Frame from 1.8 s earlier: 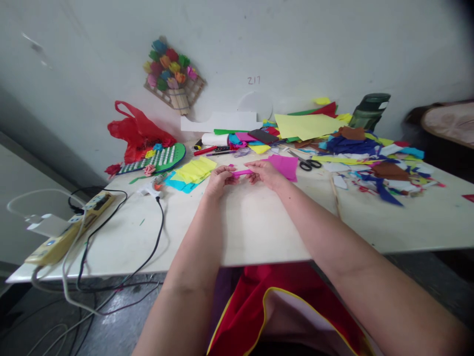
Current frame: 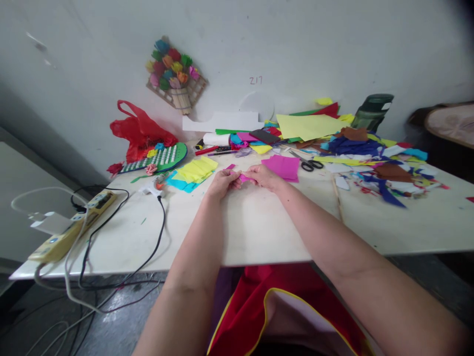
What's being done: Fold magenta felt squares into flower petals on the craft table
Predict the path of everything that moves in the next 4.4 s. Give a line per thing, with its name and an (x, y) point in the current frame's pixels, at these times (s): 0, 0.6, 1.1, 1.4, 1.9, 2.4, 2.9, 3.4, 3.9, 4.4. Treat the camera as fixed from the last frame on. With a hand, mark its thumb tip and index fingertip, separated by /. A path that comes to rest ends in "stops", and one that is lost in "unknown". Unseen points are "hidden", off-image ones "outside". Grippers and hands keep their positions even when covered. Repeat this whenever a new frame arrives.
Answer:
folded magenta felt petal: (241, 178) (238, 173) (235, 171) (237, 172) (236, 174) (237, 169) (234, 169) (243, 178) (246, 173) (247, 169)
left hand: (242, 173)/(239, 179) (232, 164)/(229, 175) (242, 168)/(238, 174) (240, 167)/(238, 175) (229, 162)/(229, 168) (241, 167)/(238, 173) (235, 164)/(231, 172) (244, 174)/(241, 179) (250, 175)/(244, 176) (250, 175)/(245, 179)
right hand: (243, 174)/(249, 179) (243, 174)/(248, 178) (242, 173)/(245, 178) (241, 176)/(245, 179) (240, 178)/(245, 181) (241, 173)/(244, 177) (237, 177)/(244, 181) (242, 169)/(244, 173) (246, 164)/(251, 169) (243, 167)/(252, 172)

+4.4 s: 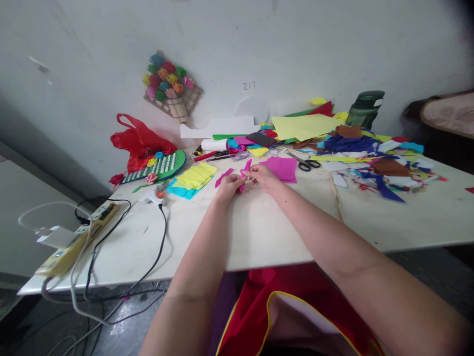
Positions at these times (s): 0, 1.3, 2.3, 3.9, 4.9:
folded magenta felt petal: (245, 173) (250, 169) (248, 170) (230, 175) (234, 173)
left hand: (248, 178)/(244, 183) (242, 171)/(241, 184) (245, 176)/(241, 182) (227, 178)/(224, 175) (228, 179)/(228, 177)
right hand: (241, 171)/(250, 175) (248, 164)/(254, 170) (249, 166)/(253, 170) (267, 158)/(266, 159) (273, 177)/(271, 176)

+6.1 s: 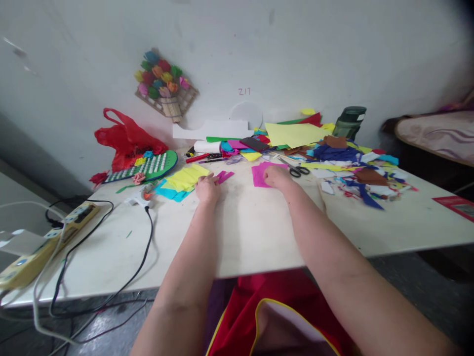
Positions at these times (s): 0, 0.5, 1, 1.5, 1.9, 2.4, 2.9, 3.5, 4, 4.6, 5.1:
magenta felt square: (267, 175) (267, 175) (267, 175) (268, 175) (265, 175) (265, 175) (266, 174) (264, 175) (266, 174) (263, 175) (229, 167)
left hand: (216, 183)/(220, 178) (216, 183)/(219, 178) (223, 181)/(227, 176) (226, 182)/(230, 176) (228, 181)/(230, 175) (230, 181)/(231, 177) (231, 181)/(232, 178) (230, 174)/(231, 174) (232, 175)/(233, 175) (231, 175)/(233, 175) (217, 167)/(229, 171)
right hand: (269, 181)/(266, 182) (264, 180)/(263, 180) (264, 182)/(261, 182) (264, 179)/(262, 181) (264, 171)/(262, 175) (262, 176)/(262, 177) (263, 176)/(262, 179) (264, 167)/(263, 167) (264, 178)/(263, 179) (265, 167)/(263, 168) (239, 181)/(235, 182)

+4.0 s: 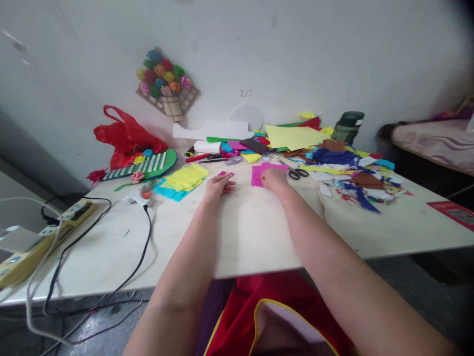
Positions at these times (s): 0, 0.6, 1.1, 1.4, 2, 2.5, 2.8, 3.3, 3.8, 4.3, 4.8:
magenta felt square: (266, 175) (263, 176) (230, 167) (221, 178) (236, 179) (241, 189) (242, 197) stops
left hand: (232, 175)/(233, 176) (230, 176)/(233, 175) (217, 167)/(229, 172) (221, 175)/(221, 174) (233, 177)/(234, 173) (215, 167)/(227, 175) (233, 184)/(228, 187) (233, 185)/(232, 185) (233, 185)/(231, 184) stops
right hand: (264, 179)/(262, 181) (264, 168)/(263, 170) (238, 182)/(234, 182) (235, 187)/(232, 188) (245, 166)/(247, 173) (243, 178)/(250, 179) (242, 183)/(244, 183) (242, 185)/(242, 184) (243, 186)/(242, 183) (245, 183)/(241, 178) (248, 182)/(243, 179)

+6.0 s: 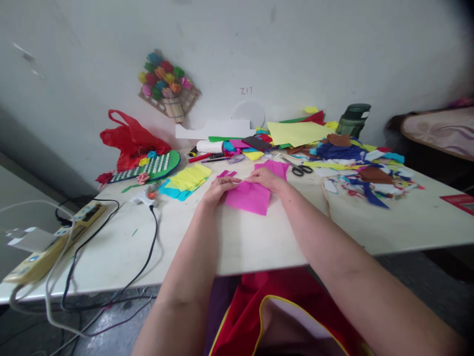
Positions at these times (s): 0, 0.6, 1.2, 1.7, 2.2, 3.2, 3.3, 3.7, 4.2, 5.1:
magenta felt square: (249, 198) (247, 202) (242, 182) (244, 185) (243, 186) (240, 187) (240, 187) (240, 187) (242, 193) (244, 197)
left hand: (238, 186)/(240, 182) (243, 187)/(238, 190) (232, 171)/(230, 181) (233, 174)/(232, 182) (236, 174)/(235, 181) (233, 174)/(231, 180) (232, 174)/(230, 180) (231, 172)/(228, 182) (235, 175)/(234, 183) (238, 176)/(239, 181)
right hand: (245, 180)/(250, 183) (241, 184)/(248, 187) (245, 171)/(244, 174) (241, 180)/(243, 176) (241, 185)/(247, 177) (242, 177)/(245, 177) (242, 177)/(244, 177) (241, 178)/(244, 180) (242, 179)/(239, 163) (238, 180)/(235, 177)

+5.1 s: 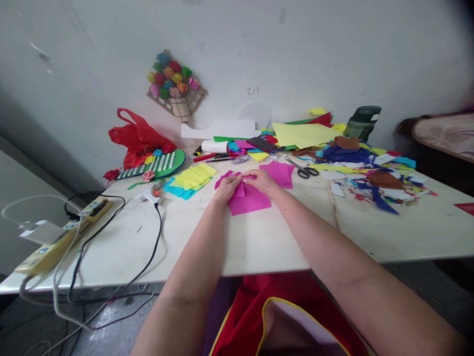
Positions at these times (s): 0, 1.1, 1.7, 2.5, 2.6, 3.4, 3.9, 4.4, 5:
magenta felt square: (248, 198) (246, 193) (246, 192) (245, 190) (245, 190) (245, 192) (244, 188) (244, 189) (244, 192)
left hand: (243, 177)/(244, 182) (240, 174)/(236, 185) (239, 173)/(237, 184) stops
right hand: (243, 180)/(240, 178) (245, 178)/(246, 174) (246, 174)/(248, 176) (239, 188)/(245, 183) (240, 188)/(245, 183) (243, 191)/(245, 184) (246, 178)/(250, 180) (246, 178)/(242, 175) (248, 182)/(240, 179)

